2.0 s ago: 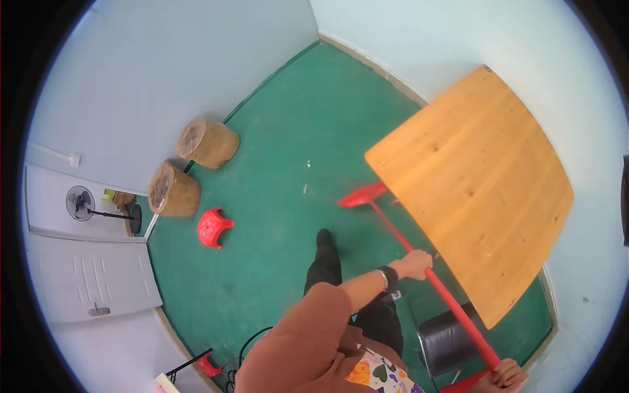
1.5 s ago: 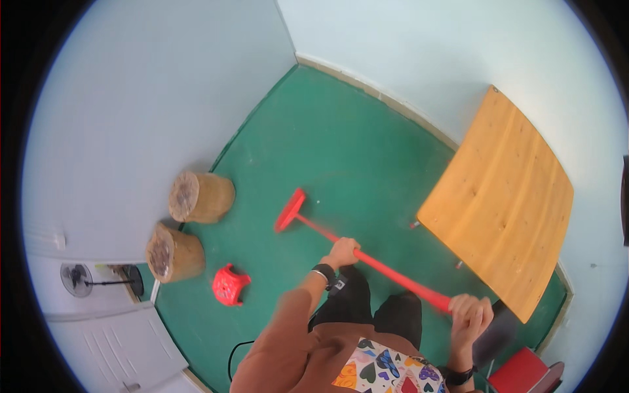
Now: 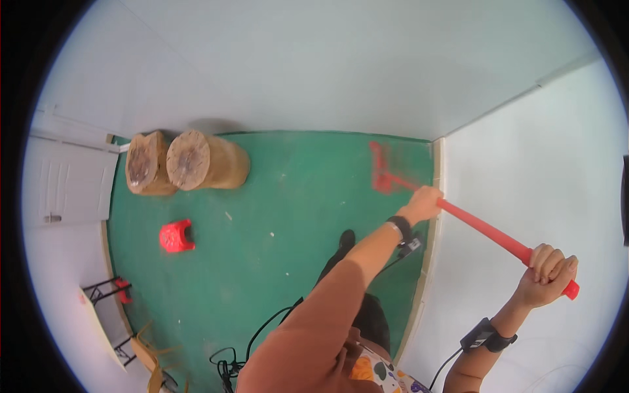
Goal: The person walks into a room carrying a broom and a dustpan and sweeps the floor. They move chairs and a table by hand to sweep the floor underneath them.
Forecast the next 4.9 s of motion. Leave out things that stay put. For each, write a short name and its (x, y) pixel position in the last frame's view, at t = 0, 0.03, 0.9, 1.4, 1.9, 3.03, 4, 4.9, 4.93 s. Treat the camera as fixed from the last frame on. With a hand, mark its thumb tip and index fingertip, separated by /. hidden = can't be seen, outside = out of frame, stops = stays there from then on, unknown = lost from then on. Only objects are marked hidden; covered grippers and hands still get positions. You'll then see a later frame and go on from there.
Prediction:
red broom: (413, 187) (403, 184) (421, 139) (263, 236) (231, 197) (190, 280) (250, 323) (327, 384) (341, 381)
left hand: (439, 203)/(436, 204) (432, 201)/(430, 202) (467, 144)/(465, 144) (306, 208)/(303, 213) (280, 163)/(278, 166) (168, 242)/(176, 245) (217, 295)/(222, 297) (290, 351)/(296, 352) (310, 349)/(316, 351)
right hand: (567, 259)/(549, 279) (572, 245)/(555, 266) (615, 128)/(604, 136) (392, 129)/(398, 142) (255, 42)/(285, 51) (44, 206)/(53, 199) (90, 293)/(94, 284) (189, 388)/(191, 383) (216, 385)/(219, 380)

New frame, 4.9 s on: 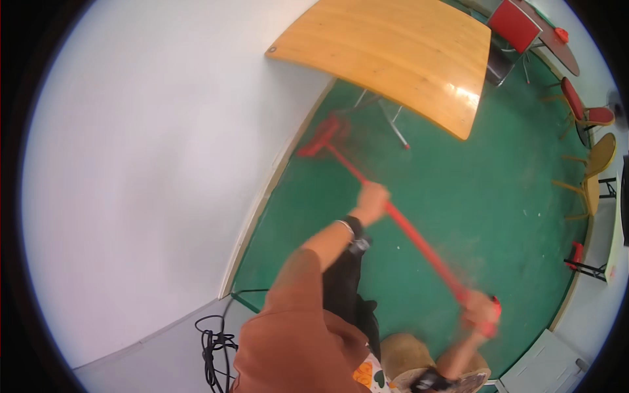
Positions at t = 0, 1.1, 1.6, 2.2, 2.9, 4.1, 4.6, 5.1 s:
red broom: (361, 178) (504, 223) (521, 251) (543, 223) (582, 182) (545, 109) (518, 73) (500, 38)
square wooden folding table: (393, 54) (393, 54) (387, 45) (379, 65) (346, 71) stops
left hand: (390, 209)/(384, 203) (490, 221)/(486, 218) (355, 92)/(353, 92) (333, 125)/(336, 123) (538, 173)/(540, 157) (551, 149)/(550, 145) (492, 96)/(491, 95) (477, 64)/(477, 64)
right hand: (480, 321)/(474, 318) (592, 322)/(576, 335) (579, 337)/(567, 344) (605, 290)/(594, 300) unknown

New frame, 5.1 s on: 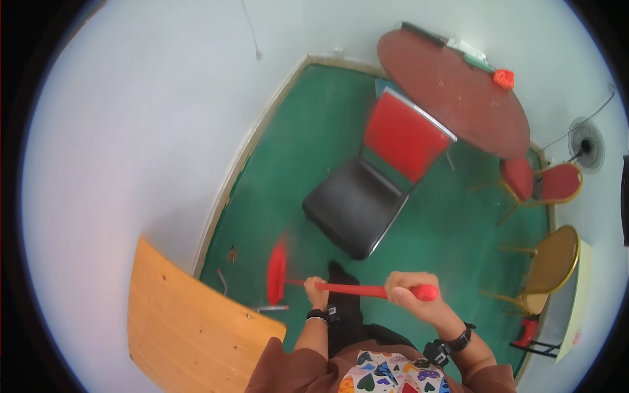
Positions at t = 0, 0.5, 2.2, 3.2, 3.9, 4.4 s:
red broom: (329, 287) (267, 237) (249, 251) (258, 130) (271, 222) (232, 210)
black chair with red backrest: (369, 189) (373, 182) (306, 126) (313, 120) stops
left hand: (323, 281)/(321, 284) (283, 237)/(287, 246) (253, 243)/(259, 245) (280, 109)/(279, 112) (299, 219)/(300, 220) (254, 196)/(256, 197)
right hand: (393, 293)/(402, 299) (419, 132)/(425, 117) (322, 59)/(321, 59) outside/(296, 2) (263, 102)/(277, 104) (229, 84)/(243, 81)

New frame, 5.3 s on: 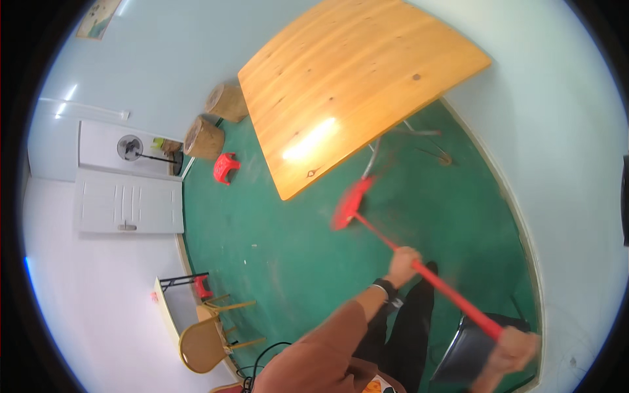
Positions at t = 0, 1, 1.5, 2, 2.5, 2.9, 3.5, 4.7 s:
red broom: (393, 246) (294, 235) (332, 212) (307, 242) (246, 236) (269, 226) (192, 239) (216, 324)
left hand: (414, 263)/(413, 261) (334, 250)/(332, 249) (364, 231)/(361, 230) (337, 255)/(334, 255) (283, 242)/(281, 243) (310, 229)/(308, 231) (207, 205)/(209, 209) (218, 293)/(219, 296)
right hand: (525, 340)/(507, 355) (409, 289)/(409, 306) (438, 327)/(425, 346) (440, 314)/(435, 320) (286, 268)/(287, 283) (302, 246)/(310, 276) (127, 139)/(132, 147) (135, 253)/(140, 252)

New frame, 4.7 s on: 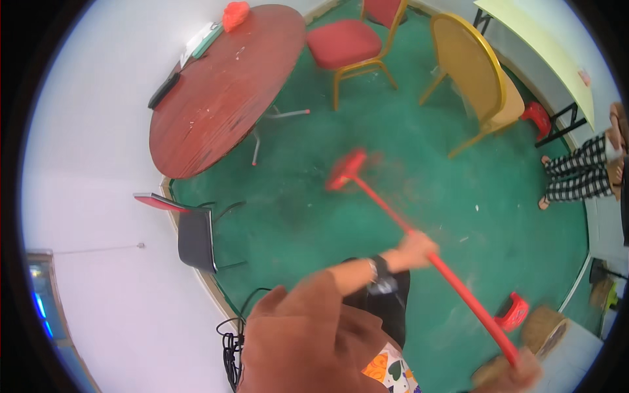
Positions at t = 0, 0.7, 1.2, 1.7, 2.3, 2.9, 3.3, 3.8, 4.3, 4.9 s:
red broom: (403, 225) (484, 213) (347, 143) (461, 72) outside (417, 37) (413, 52) (439, 41) (486, 80) (484, 120)
tan chair with gold frame: (480, 84) (480, 84) (480, 84) (480, 84) (495, 69) (500, 80) (489, 113) (429, 196) (312, 253) (279, 256)
left hand: (430, 259)/(426, 256) (509, 251)/(506, 247) (351, 161)/(348, 159) (459, 110)/(457, 113) (401, 2)/(391, 5) (413, 16)/(415, 14) (424, 14)/(429, 17) (461, 39)/(457, 37) (487, 89)/(478, 84) (479, 122)/(473, 116)
right hand: (526, 378)/(514, 378) (588, 343)/(581, 341) (428, 144)/(431, 165) (584, 65)/(578, 79) (480, 47)/(485, 44) (500, 78)/(503, 77) (499, 127)/(501, 126) (389, 244)/(392, 243) (209, 254)/(212, 254) (197, 233)/(199, 234)

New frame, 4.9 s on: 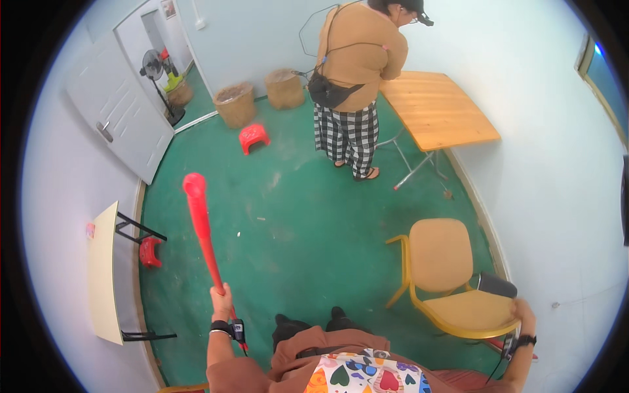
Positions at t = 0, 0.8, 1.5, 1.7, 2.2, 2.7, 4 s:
red broom: (218, 282) (205, 336) (137, 303) (106, 304) (107, 354) (111, 377) (127, 383)
tan chair with gold frame: (447, 275) (429, 282) stops
red chair with gold frame: (184, 389) (184, 389) (184, 389) (184, 389) outside outside (213, 384)
left hand: (224, 284)/(224, 292) (235, 321)/(240, 326) (164, 298)/(163, 295) (163, 357)/(164, 356) (145, 382)/outside (158, 391)/outside (207, 345)/(207, 358)
right hand: (511, 305)/(509, 305) (155, 289)/(171, 285) (84, 259)/(91, 258) (73, 233)/(80, 233) (62, 301)/(68, 300) unknown

